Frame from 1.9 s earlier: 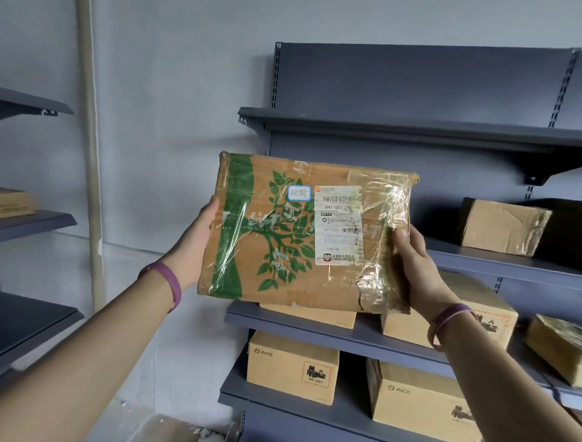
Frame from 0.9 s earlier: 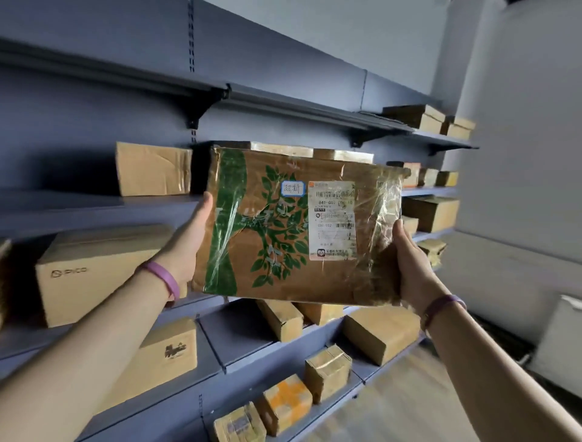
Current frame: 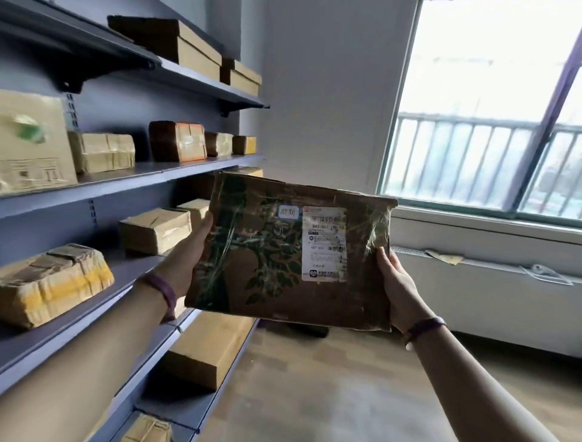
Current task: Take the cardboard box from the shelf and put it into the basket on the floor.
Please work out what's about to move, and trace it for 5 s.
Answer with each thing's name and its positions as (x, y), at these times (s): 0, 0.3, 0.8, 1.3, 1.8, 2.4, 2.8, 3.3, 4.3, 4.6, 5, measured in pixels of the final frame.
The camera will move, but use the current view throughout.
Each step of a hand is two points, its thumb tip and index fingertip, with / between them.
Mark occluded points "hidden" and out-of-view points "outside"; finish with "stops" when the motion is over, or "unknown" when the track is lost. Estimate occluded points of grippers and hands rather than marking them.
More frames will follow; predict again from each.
flat cardboard box with green tree print: (293, 252) (321, 217) (325, 186) (310, 188) (309, 203) (309, 251) (308, 274) (304, 276) (306, 260) (305, 249) (305, 252)
small cardboard box with yellow tape: hidden hidden (314, 311) (314, 311) (314, 311) (314, 311) (314, 311) (314, 310) (317, 287) (325, 275) (332, 265)
left hand: (218, 211)/(238, 232) (270, 190)/(280, 206) (291, 170)/(293, 184) (285, 176)/(281, 184) (290, 197)/(287, 206) (293, 253)/(290, 256) (293, 278)/(294, 279) (285, 283)/(284, 284) (285, 265)/(283, 266) (284, 255)/(282, 257) (285, 260)/(286, 261)
right hand: (375, 247)/(369, 238) (381, 220)/(374, 216) (358, 188)/(354, 188) (337, 191)/(335, 192) (332, 212)/(330, 213) (327, 266)/(326, 268) (324, 290)/(326, 292) (317, 310)/(317, 310) (322, 289)/(323, 287) (328, 279)/(329, 275) (335, 270)/(333, 266)

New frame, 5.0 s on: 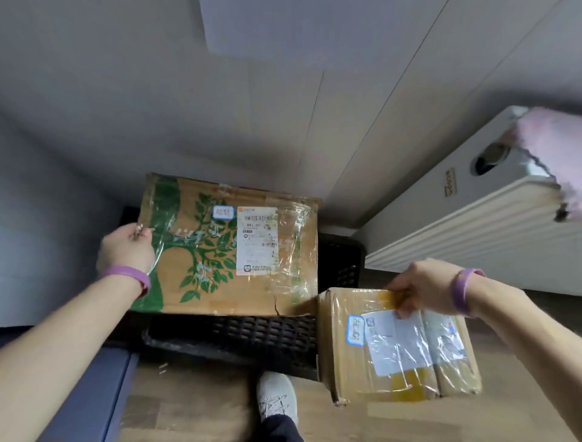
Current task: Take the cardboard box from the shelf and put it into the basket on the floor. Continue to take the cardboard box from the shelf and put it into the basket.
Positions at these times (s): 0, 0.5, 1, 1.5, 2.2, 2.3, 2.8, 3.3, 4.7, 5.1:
flat cardboard box with green tree print: (229, 248) (257, 277) (249, 296) (247, 277) (245, 274) (242, 274) (236, 299) (236, 299) (236, 299) hidden
small cardboard box with yellow tape: (398, 344) (321, 283) (296, 312) (289, 282) (281, 283) (274, 279) (234, 264) (228, 244) hidden hidden
left hand: (144, 232)/(153, 231) (196, 258)/(196, 257) (202, 283)/(202, 279) (200, 270)/(200, 265) (201, 263)/(198, 256) (208, 272)/(203, 260) (193, 276)/(197, 273) (198, 269)/(192, 258) unknown
right hand: (396, 316)/(395, 314) (331, 271)/(341, 268) (300, 299)/(301, 297) (296, 272)/(295, 270) (295, 274)/(297, 276) (287, 268)/(290, 270) (247, 250)/(256, 233) (249, 262)/(270, 237) unknown

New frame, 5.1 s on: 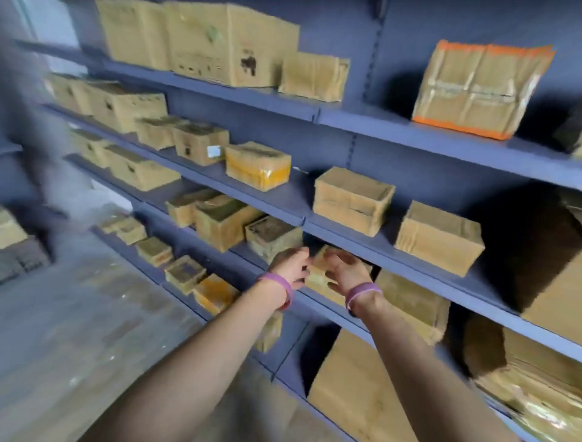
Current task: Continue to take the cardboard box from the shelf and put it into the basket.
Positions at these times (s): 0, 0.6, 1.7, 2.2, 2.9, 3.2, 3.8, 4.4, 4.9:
PICO cardboard box with shipping labels: (73, 93) (73, 93) (73, 93) (73, 93) (73, 93) (78, 90) (81, 92) (24, 87) outside
left hand: (307, 251)/(313, 255) outside outside outside (38, 76)/(40, 78) (56, 75)/(61, 80) (62, 74)/(68, 79) outside outside
right hand: (324, 258)/(321, 256) (25, 169)/(25, 164) outside outside (67, 81)/(72, 80) (87, 82)/(97, 85) (87, 82)/(89, 86) (46, 79)/(47, 83) (8, 81)/(12, 78)

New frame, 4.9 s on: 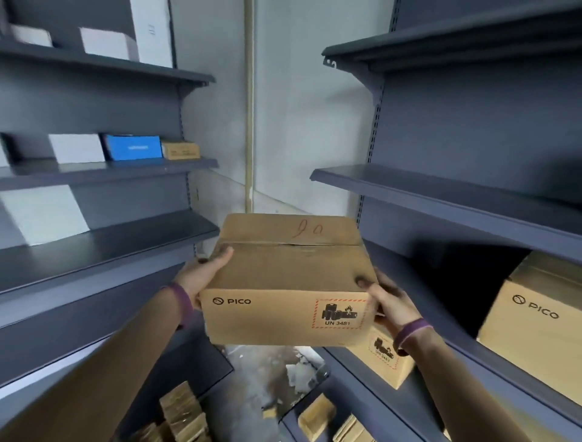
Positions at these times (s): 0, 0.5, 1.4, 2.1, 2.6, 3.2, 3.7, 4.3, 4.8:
PICO cardboard box with shipping labels: (289, 281) (284, 272) (283, 283) (289, 297) (293, 282) (298, 273) (301, 264) (289, 235) (294, 243)
left hand: (241, 247)/(231, 266) (214, 298)/(198, 277) (209, 260)/(199, 267) (197, 243)/(223, 284) (224, 294)/(228, 277) (203, 240)/(224, 270) (212, 251)/(222, 269) (200, 284)/(213, 262) (219, 298)/(223, 270)
right hand: (355, 284)/(357, 272) (344, 279)/(350, 270) (391, 278)/(349, 285) (360, 334)/(373, 299) (382, 270)/(362, 281) (363, 323)/(381, 295) (359, 322)/(377, 295) (371, 289)/(368, 267) (363, 283)/(371, 267)

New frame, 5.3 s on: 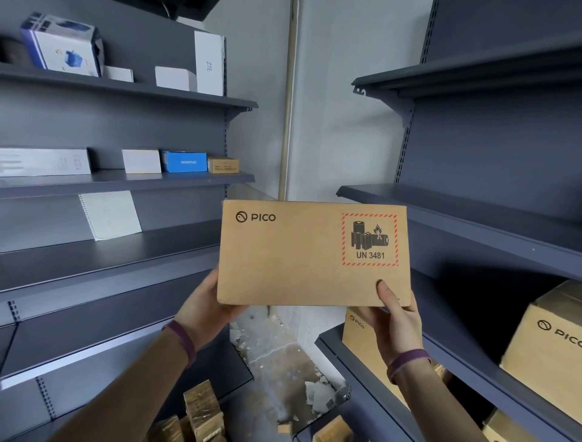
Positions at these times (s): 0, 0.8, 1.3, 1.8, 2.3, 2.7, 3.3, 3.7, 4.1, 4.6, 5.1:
PICO cardboard box with shipping labels: (314, 253) (289, 246) (283, 236) (298, 244) (322, 246) (296, 243) (298, 246) (314, 249) (315, 238) (279, 231) (319, 259)
left hand: (252, 304)/(249, 279) (222, 258)/(225, 257) (210, 256)/(219, 251) (207, 252)/(223, 250) (278, 270)/(273, 253) (243, 265)/(252, 260) (213, 244)/(243, 241) (205, 247)/(247, 244) (264, 269)/(280, 260) (241, 248)/(247, 241) (244, 255)/(262, 258)
right hand: (374, 287)/(379, 275) (371, 281)/(366, 268) (389, 268)/(369, 268) (392, 278)/(366, 273) (357, 277)/(371, 273) (379, 263)/(347, 266) (336, 278)/(324, 272) (392, 274)/(377, 263) (377, 264)/(388, 259) (388, 271)/(367, 265) (407, 283)/(388, 268)

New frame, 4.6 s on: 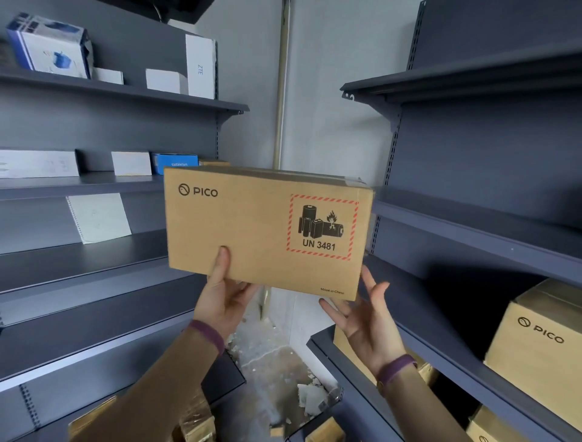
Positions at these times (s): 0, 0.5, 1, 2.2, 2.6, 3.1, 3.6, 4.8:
PICO cardboard box with shipping labels: (268, 232) (308, 259) (326, 248) (395, 434) hidden hidden hidden hidden
left hand: (231, 250)/(237, 242) (233, 256)/(251, 259) (259, 239)/(258, 225) (270, 299)/(352, 306) unknown
right hand: (373, 270)/(355, 266) (393, 282)/(376, 268) (373, 277)/(376, 278) outside unknown

